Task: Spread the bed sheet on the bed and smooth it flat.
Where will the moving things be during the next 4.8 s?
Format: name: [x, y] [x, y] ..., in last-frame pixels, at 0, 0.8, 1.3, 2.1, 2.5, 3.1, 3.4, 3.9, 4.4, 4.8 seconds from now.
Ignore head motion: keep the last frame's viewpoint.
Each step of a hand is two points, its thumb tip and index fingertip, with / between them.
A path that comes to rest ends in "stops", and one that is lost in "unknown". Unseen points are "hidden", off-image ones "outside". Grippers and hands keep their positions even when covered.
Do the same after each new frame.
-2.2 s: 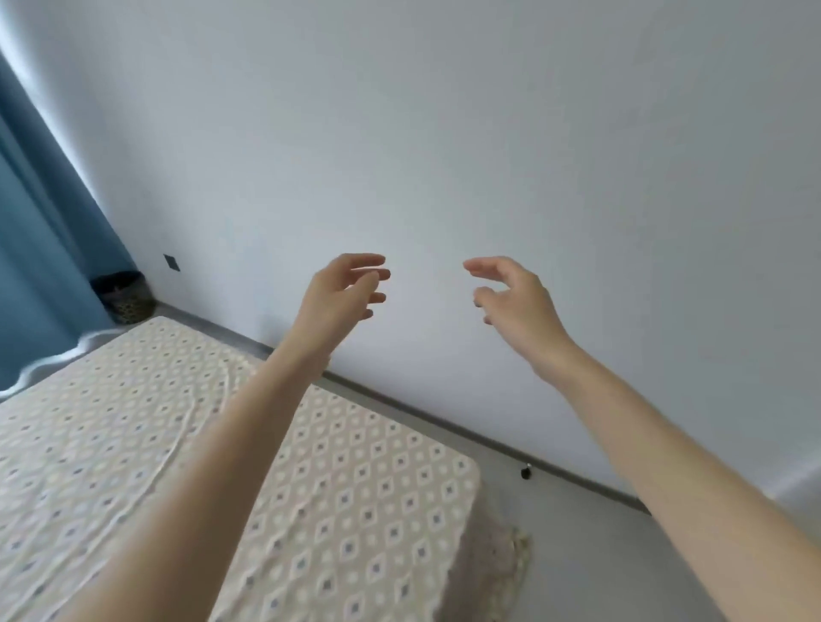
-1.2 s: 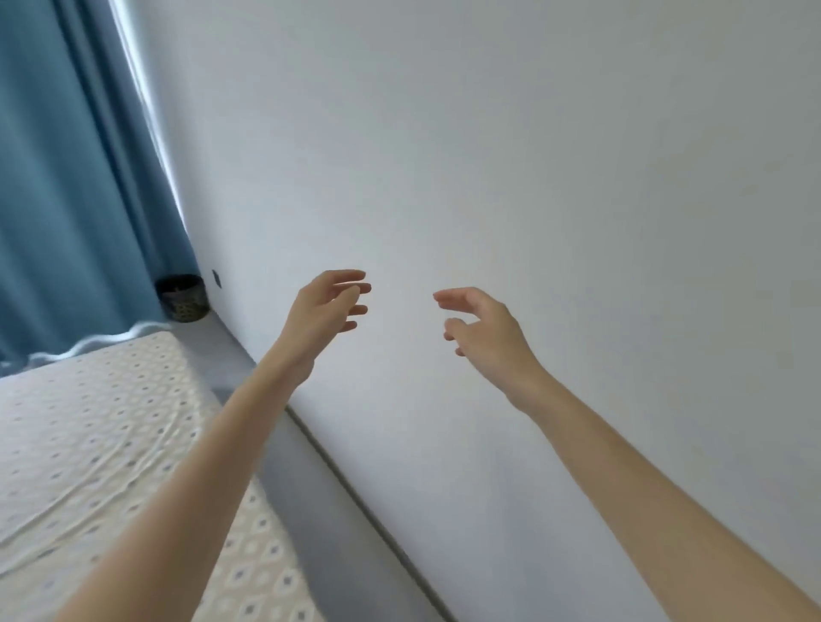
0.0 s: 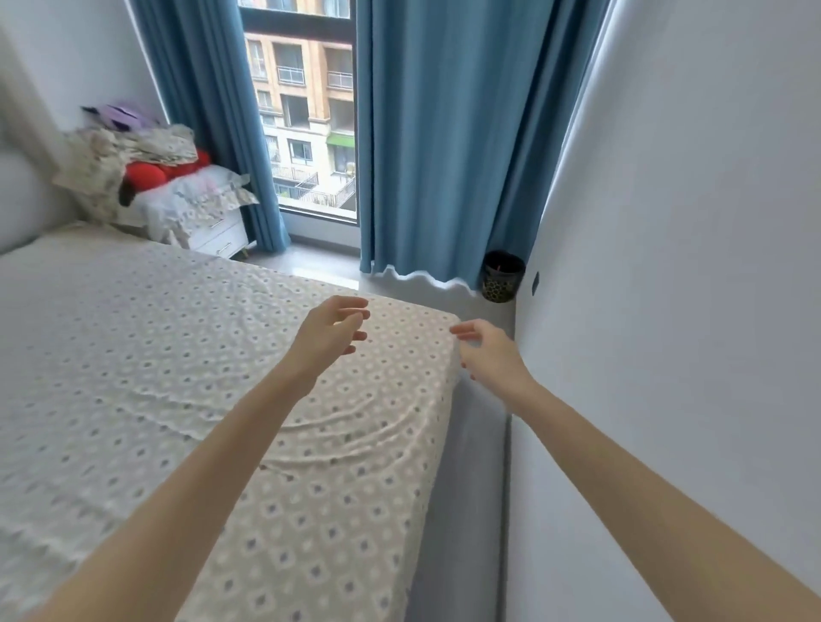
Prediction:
beige diamond-patterned bed sheet: [180, 372] [180, 372] [180, 372] [180, 372] [180, 372] [180, 372] [328, 375] [325, 366] [334, 371] [318, 364]
left hand: [355, 314]/[366, 300] [382, 199]/[384, 195] [374, 190]/[372, 189] [411, 248]/[407, 250] [462, 277]/[459, 288] [458, 308]/[462, 324] [456, 322]/[460, 325] [467, 321]/[469, 320] [464, 320]/[467, 314] [462, 315]/[457, 320]
right hand: [455, 341]/[448, 327] [440, 212]/[427, 211] [418, 196]/[408, 198] [399, 226]/[397, 236] [419, 255]/[418, 266] [435, 298]/[436, 308] [439, 310]/[441, 317] [441, 307]/[442, 312] [441, 307]/[441, 311] [432, 299]/[435, 309]

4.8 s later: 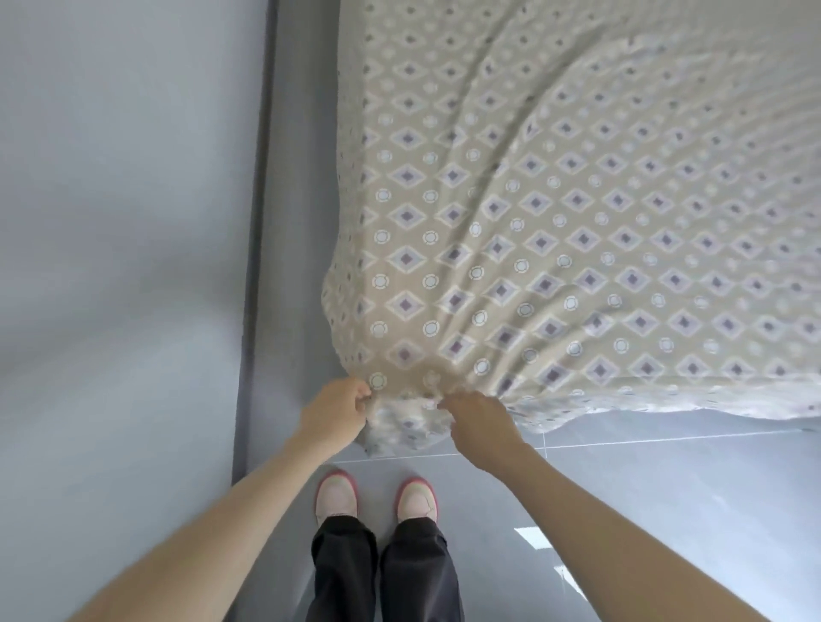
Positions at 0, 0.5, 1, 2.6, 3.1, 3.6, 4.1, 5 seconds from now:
beige diamond-patterned bed sheet: [590, 167] [719, 122] [719, 122] [773, 178] outside outside outside outside
left hand: [356, 398]/[368, 389] [514, 336]/[526, 325] [668, 369]/[647, 343] [700, 392]/[692, 374] outside outside outside outside
right hand: [458, 416]/[436, 396] [661, 391]/[628, 361] [783, 380]/[751, 353] [805, 399]/[763, 381] outside outside outside outside

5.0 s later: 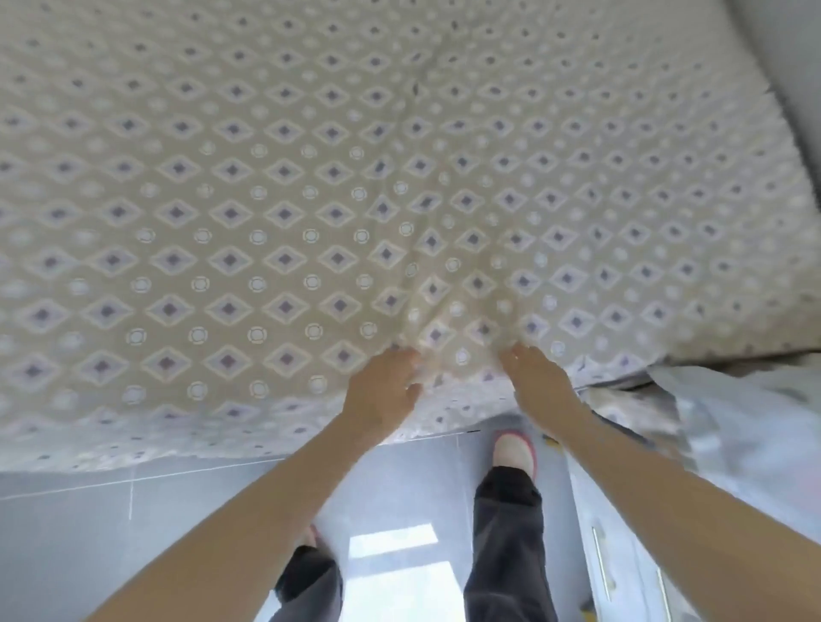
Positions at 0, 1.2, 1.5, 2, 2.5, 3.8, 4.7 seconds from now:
beige diamond-patterned bed sheet: [359, 180] [543, 180] [572, 192] [617, 192] [660, 163] [774, 158] [774, 151]
left hand: [417, 374]/[421, 355] [576, 346]/[571, 343] [636, 314]/[634, 305] [645, 321]/[649, 299] [691, 304]/[693, 291] [775, 258]/[797, 251] [785, 241]/[816, 234]
right hand: [534, 379]/[502, 347] [643, 347]/[625, 339] [715, 334]/[686, 322] [745, 348]/[717, 337] [777, 317]/[774, 316] outside outside

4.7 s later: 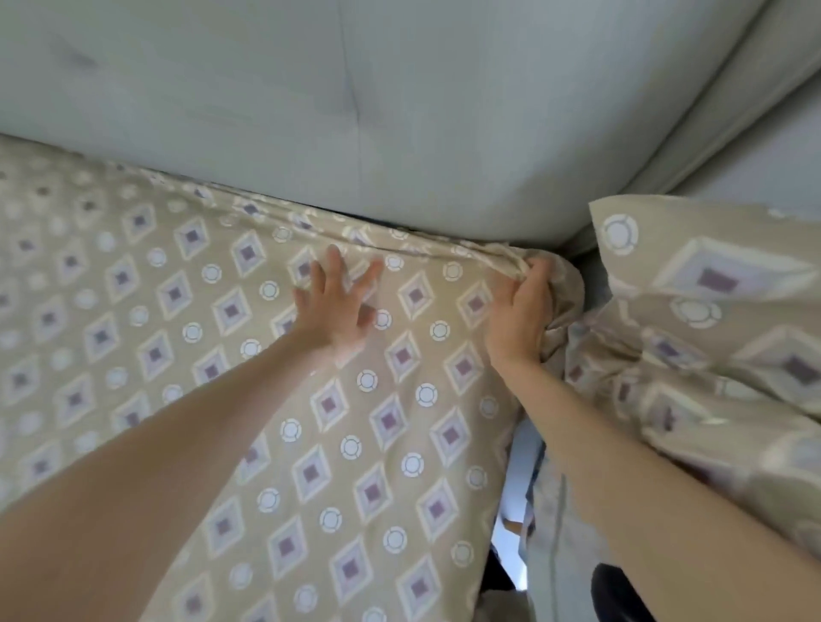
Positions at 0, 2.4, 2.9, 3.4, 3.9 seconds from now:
beige diamond-patterned bed sheet: [205, 346] [288, 383] [322, 391] [328, 388] [299, 400]
right hand: [517, 277]/[519, 264] [499, 291]/[506, 282] unknown

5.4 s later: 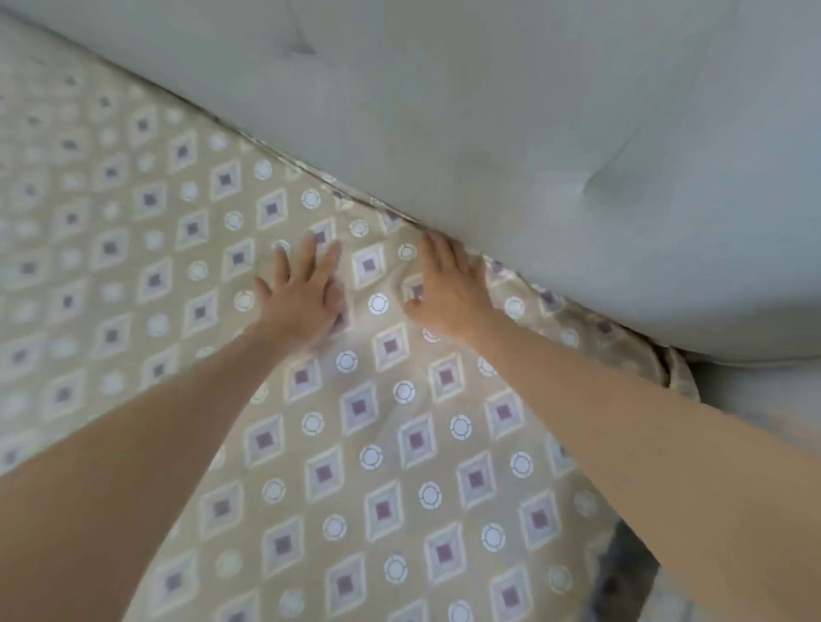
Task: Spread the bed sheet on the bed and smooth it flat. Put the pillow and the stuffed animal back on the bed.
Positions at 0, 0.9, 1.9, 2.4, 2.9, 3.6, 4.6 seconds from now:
beige diamond-patterned bed sheet: [269, 410] [314, 388] [315, 376] outside stops
left hand: [333, 281]/[332, 240] [385, 239]/[375, 195] [531, 330]/[545, 296] [586, 372]/[592, 280] unknown
right hand: [409, 296]/[425, 229] [427, 285]/[444, 233] [660, 392]/[660, 388] outside/[761, 383] unknown

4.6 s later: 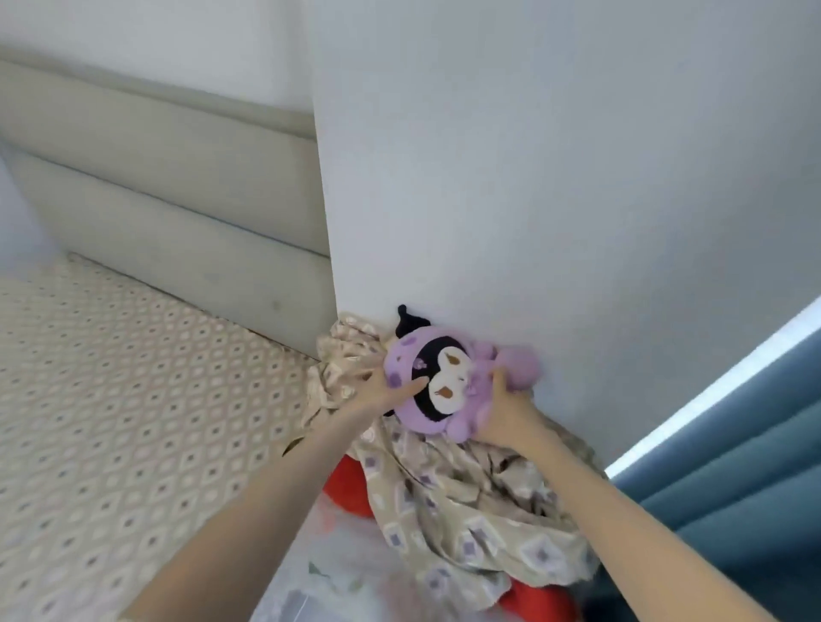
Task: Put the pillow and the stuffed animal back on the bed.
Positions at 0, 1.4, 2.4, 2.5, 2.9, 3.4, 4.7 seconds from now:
purple plush toy with black ears: [455, 381] [139, 323] stops
crumpled beige patterned cloth: [455, 487] [455, 487] [455, 487] [428, 440] [432, 433] [368, 349] hidden
left hand: [428, 380]/[417, 371] outside [313, 349]/[318, 335] [327, 363]/[333, 347] [348, 379]/[347, 345] [275, 329]/[205, 239] unknown
right hand: [476, 426]/[498, 370] [26, 386]/[52, 365] [396, 441]/[427, 369] [413, 479]/[442, 391] [446, 420]/[436, 397] [317, 265]/[297, 241] unknown

